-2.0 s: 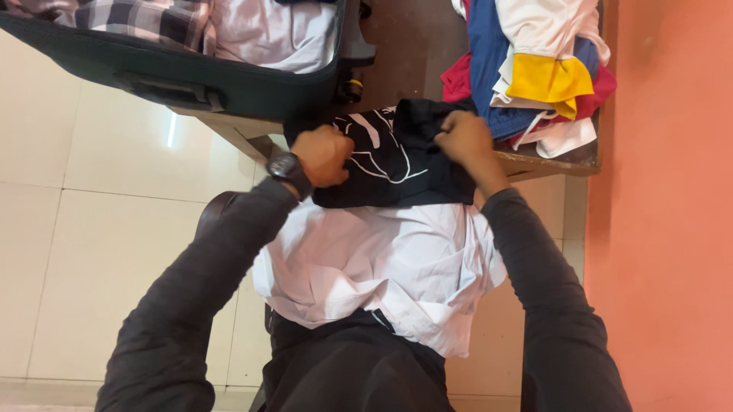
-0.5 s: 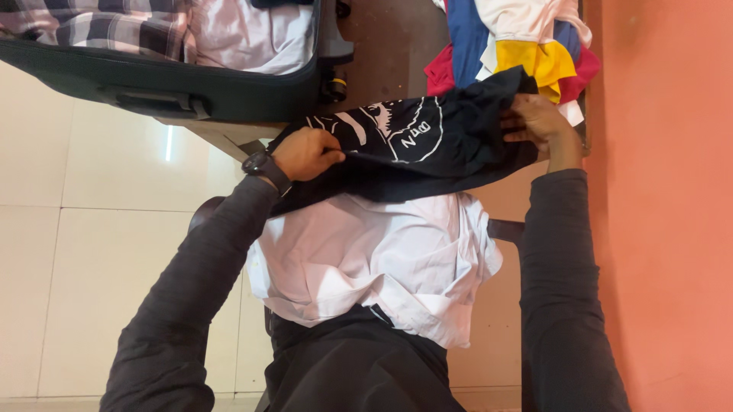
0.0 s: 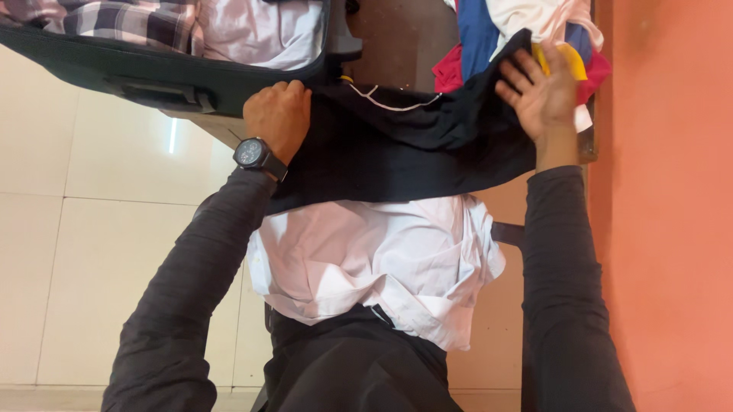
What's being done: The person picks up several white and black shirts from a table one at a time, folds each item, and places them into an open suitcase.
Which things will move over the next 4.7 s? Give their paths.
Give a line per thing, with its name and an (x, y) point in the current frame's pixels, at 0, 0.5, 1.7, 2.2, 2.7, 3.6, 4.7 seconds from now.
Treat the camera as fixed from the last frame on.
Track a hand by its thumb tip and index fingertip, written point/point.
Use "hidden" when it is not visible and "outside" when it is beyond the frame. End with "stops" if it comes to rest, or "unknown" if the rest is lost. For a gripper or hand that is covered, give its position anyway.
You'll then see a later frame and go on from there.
black T-shirt with white line drawing: (395, 147) (377, 154) (389, 121) (396, 135) (400, 132) (418, 167) (384, 166)
left hand: (311, 93)/(298, 103) (270, 116)/(266, 121) (362, 191)/(363, 185) (372, 260)/(397, 221) (374, 205)/(362, 179) (407, 259)/(395, 249) (254, 111)/(234, 112)
right hand: (550, 59)/(533, 43) (466, 108)/(479, 98) (512, 97)/(509, 98) (578, 90)/(580, 86) (564, 90)/(565, 80) (563, 89)/(576, 97) (451, 116)/(461, 98)

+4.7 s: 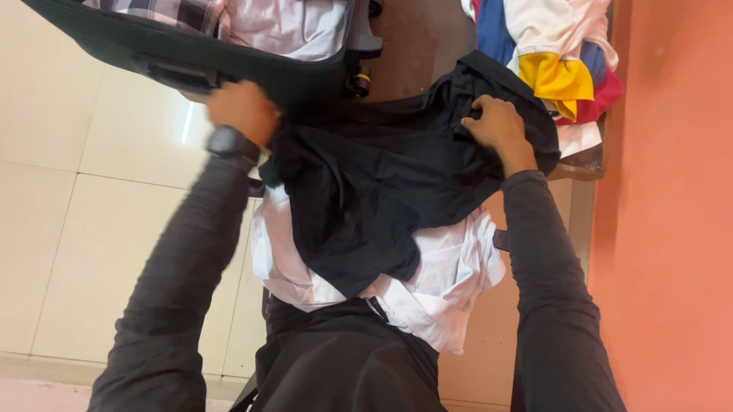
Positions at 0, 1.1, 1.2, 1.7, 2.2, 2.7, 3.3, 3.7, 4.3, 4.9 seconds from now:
black T-shirt with white line drawing: (395, 166) (392, 153) (390, 159) (398, 169) (392, 172) (391, 165) (401, 128) (403, 122) stops
left hand: (273, 101)/(253, 100) (403, 260)/(392, 246) (394, 221)/(380, 209) (322, 151)/(315, 140) (366, 175)/(352, 170) (391, 259)/(397, 243) (373, 145)/(376, 129) (345, 94)/(349, 100) (366, 138)/(363, 130) (376, 144)/(374, 141)
right hand: (465, 122)/(477, 105) (456, 67)/(474, 51) (456, 99)/(479, 76) (545, 90)/(550, 85) (483, 118)/(511, 108) (523, 101)/(520, 103) (404, 138)/(403, 137) (456, 100)/(468, 108) (435, 113)/(438, 87) (434, 124)/(443, 71)

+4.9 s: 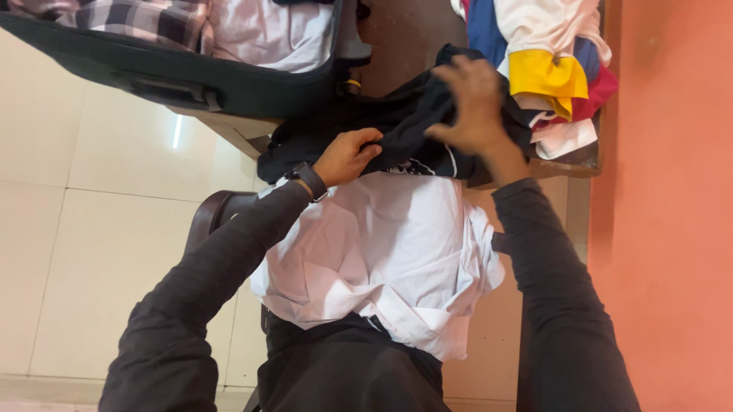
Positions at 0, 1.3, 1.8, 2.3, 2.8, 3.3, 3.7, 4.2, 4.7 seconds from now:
black T-shirt with white line drawing: (403, 124) (429, 117) (436, 109) (439, 119) (422, 141) (411, 138) (397, 163) (392, 167) (391, 166)
left hand: (379, 148)/(376, 145) (361, 110)/(357, 109) (336, 106)/(333, 90) (372, 167)/(394, 128) (347, 175)/(343, 168) (362, 158)/(358, 124) (380, 137)/(369, 116) (374, 126)/(365, 121) (365, 124)/(348, 120)
right hand: (436, 127)/(445, 74) (419, 144)/(420, 107) (526, 77)/(534, 65) (392, 166)/(386, 155) (489, 105)/(502, 97) (453, 78)/(467, 50) (401, 132)/(401, 116) (402, 140)/(402, 129) (406, 109)/(411, 94)

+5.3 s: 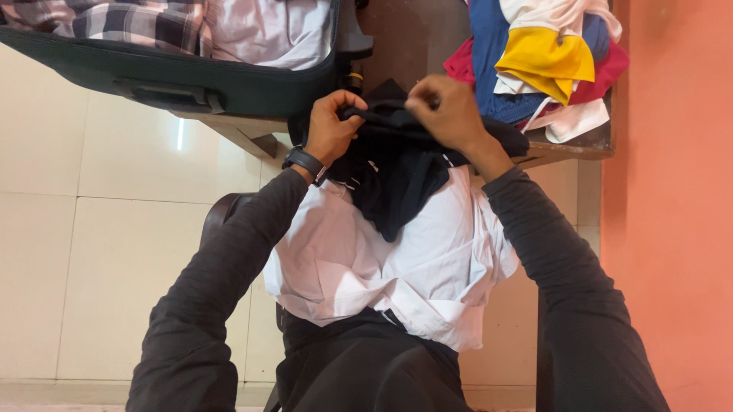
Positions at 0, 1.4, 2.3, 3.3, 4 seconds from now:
black T-shirt with white line drawing: (396, 160) (392, 149) (378, 152) (394, 113) (412, 122)
left hand: (363, 116)/(363, 106) (334, 91)/(329, 95) (366, 105)/(368, 111) (365, 150)/(358, 152) (326, 131)/(322, 126)
right hand: (412, 101)/(417, 94) (446, 135)/(449, 123) (393, 145)/(388, 97) (406, 155)/(396, 144) (489, 91)/(489, 89)

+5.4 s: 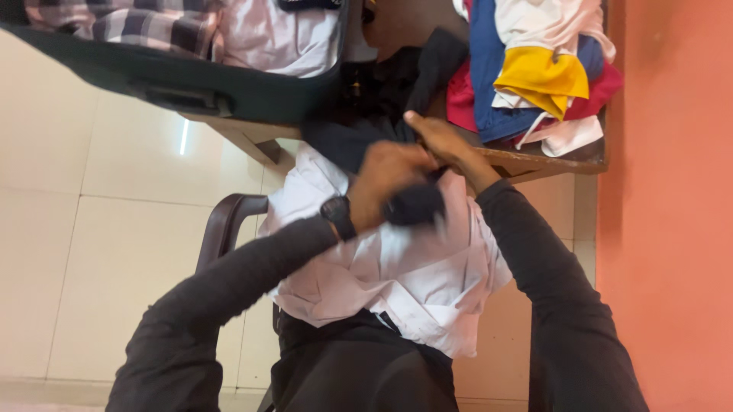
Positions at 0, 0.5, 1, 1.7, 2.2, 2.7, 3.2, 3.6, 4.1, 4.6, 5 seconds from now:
black T-shirt with white line drawing: (389, 120) (407, 164) (408, 159) (417, 142) (404, 117) (528, 37) outside (532, 1) (520, 12) stops
black T-shirt with white lettering and patterned print: (309, 5) (309, 5) (309, 5) (309, 5) (309, 5) (309, 5) (309, 5) (309, 5) (309, 5) (309, 5) outside
left hand: (408, 190)/(414, 173) (423, 264)/(429, 258) (407, 256)/(424, 247) (417, 231)/(427, 220) (390, 163)/(385, 145) (543, 36)/(558, 22) (555, 62)/(588, 16) (456, 183)/(465, 161) (420, 129)/(402, 123) (314, 12)/(311, 3) outside/(331, 1)
right hand: (407, 112)/(403, 134) (410, 90)/(404, 88) (455, 91)/(481, 86) (470, 69)/(461, 47) (405, 132)/(390, 136) outside outside (489, 76)/(532, 45) (426, 164)/(433, 128) (413, 167)/(417, 126) (415, 163)/(419, 124)

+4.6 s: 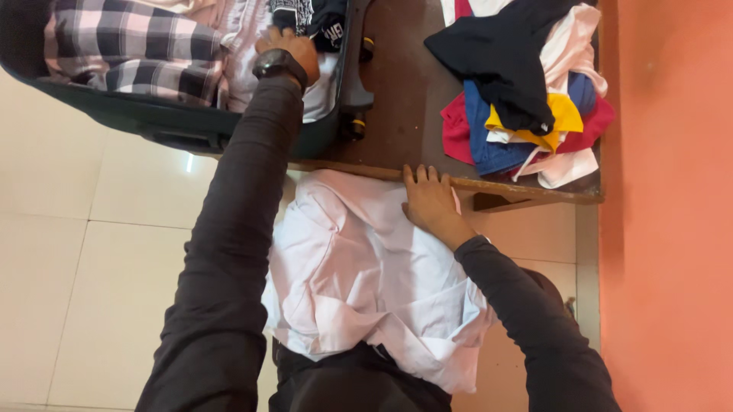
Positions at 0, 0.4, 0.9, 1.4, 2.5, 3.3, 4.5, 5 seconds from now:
black T-shirt with white lettering and patterned print: (312, 21) outside outside (408, 139) (390, 171) (380, 198) (371, 203) (369, 199)
left hand: (305, 60)/(303, 50) (321, 46)/(323, 45) (337, 46)/outside (393, 182)/(399, 172) (365, 166)/(377, 161) (341, 210)/(318, 193) (358, 185)/(351, 157) (365, 182)/(351, 153)
right hand: (404, 207)/(408, 167) (406, 203)/(410, 165) (401, 200)/(411, 166) (435, 148)/(411, 144) (436, 143)/(424, 147) (458, 169)/(480, 141) (382, 183)/(379, 177) (377, 199)/(375, 180)

